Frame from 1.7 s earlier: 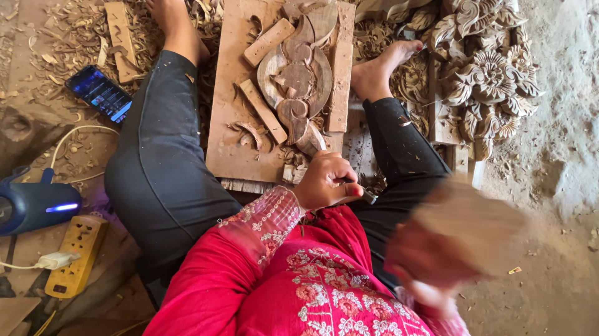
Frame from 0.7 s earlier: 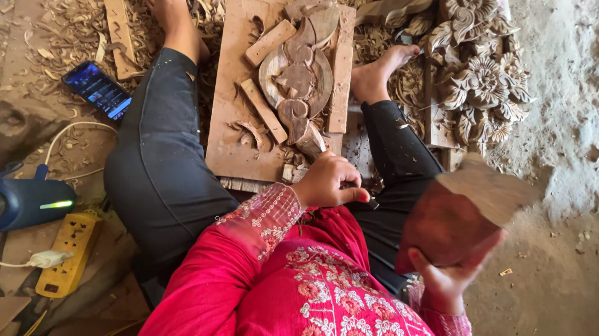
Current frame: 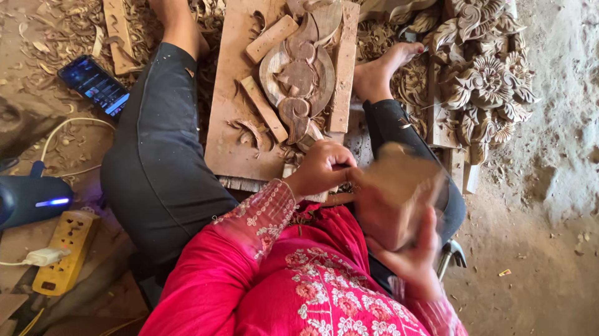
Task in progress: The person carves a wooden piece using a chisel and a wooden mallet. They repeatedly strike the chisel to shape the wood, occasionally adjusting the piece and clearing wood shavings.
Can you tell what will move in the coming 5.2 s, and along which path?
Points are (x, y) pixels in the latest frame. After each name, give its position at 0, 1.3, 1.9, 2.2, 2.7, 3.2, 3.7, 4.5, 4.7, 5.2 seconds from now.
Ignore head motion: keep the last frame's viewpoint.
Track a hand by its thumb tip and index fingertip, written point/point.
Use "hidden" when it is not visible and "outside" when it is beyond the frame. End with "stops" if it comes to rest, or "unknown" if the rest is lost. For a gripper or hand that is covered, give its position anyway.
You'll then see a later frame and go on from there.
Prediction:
wooden block mallet: (395, 201) (481, 204) (484, 190) (469, 177) (460, 169) (467, 176) (468, 216) (438, 154) (413, 84) (329, 52)
metal chisel: (335, 166) (358, 166) (354, 155) (352, 149) (358, 148) (331, 126) (302, 104) (278, 102) (285, 102) (296, 107)
left hand: (364, 175)/(350, 173) (391, 181)/(366, 177) (395, 161)/(373, 161) (394, 157)/(372, 158) (394, 148)/(369, 149) (399, 181)/(377, 171) (321, 114)/(325, 112) (297, 112)/(291, 110) (301, 113)/(294, 111) (306, 116)/(299, 113)
right hand: (380, 242)/(432, 202) (433, 236)/(495, 206) (421, 221)/(459, 188) (426, 209)/(457, 169) (434, 190)/(459, 150) (448, 198)/(499, 163) (449, 232)/(504, 208) (410, 194)/(475, 141) (385, 143)/(475, 68) (351, 75)/(325, 18)

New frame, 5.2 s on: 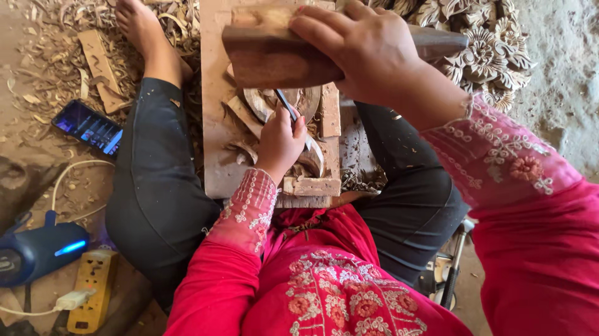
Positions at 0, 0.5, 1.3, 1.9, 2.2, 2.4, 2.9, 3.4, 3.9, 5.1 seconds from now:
wooden block mallet: (314, 54) (314, 30) (444, 222) (366, 261) (370, 250) (409, 266) (457, 256) (454, 259) (417, 216) (418, 204)
metal chisel: (290, 110) (282, 116) (344, 210) (337, 197) (337, 191) (346, 201) (346, 195) (349, 190) (341, 179) (338, 167)
left hand: (302, 118)/(294, 115) (299, 124)/(294, 124) (363, 223)/(347, 225) (366, 220)/(349, 221) (367, 212)/(350, 215) (367, 208)/(351, 211) (371, 203)/(355, 208) (373, 195)/(357, 201) (372, 183)/(355, 192) (371, 173)/(354, 185)
right hand: (340, 72)/(304, 22) (338, 74)/outside (422, 261)/(482, 220) (410, 284)/(397, 249) (409, 281)/(396, 243) (395, 279)/(395, 242) (407, 277)/(429, 255) (383, 268)/(443, 245) (387, 261)/(446, 219) (401, 252)/(447, 203)

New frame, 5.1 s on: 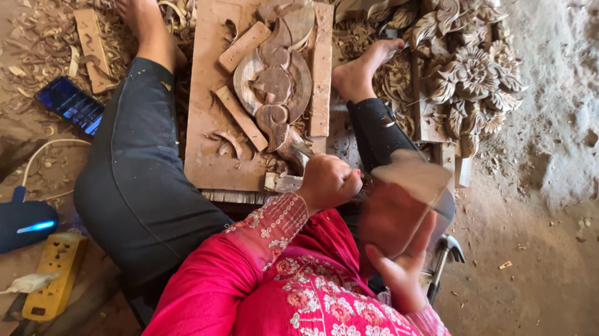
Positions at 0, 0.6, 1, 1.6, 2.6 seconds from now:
wooden block mallet: (401, 210) (384, 198) (441, 206) (421, 201) (231, 87)
metal chisel: (324, 168) (317, 162) (335, 177) (242, 139) (262, 142)
left hand: (356, 176)/(339, 187) (351, 165)/(337, 175) (378, 223)/(353, 213) (253, 138)/(250, 138) (273, 140)/(263, 137)
right hand: (380, 256)/(429, 211) (365, 241)/(425, 201) (408, 242)/(475, 212) (395, 232)/(455, 197) (268, 112)/(204, 58)

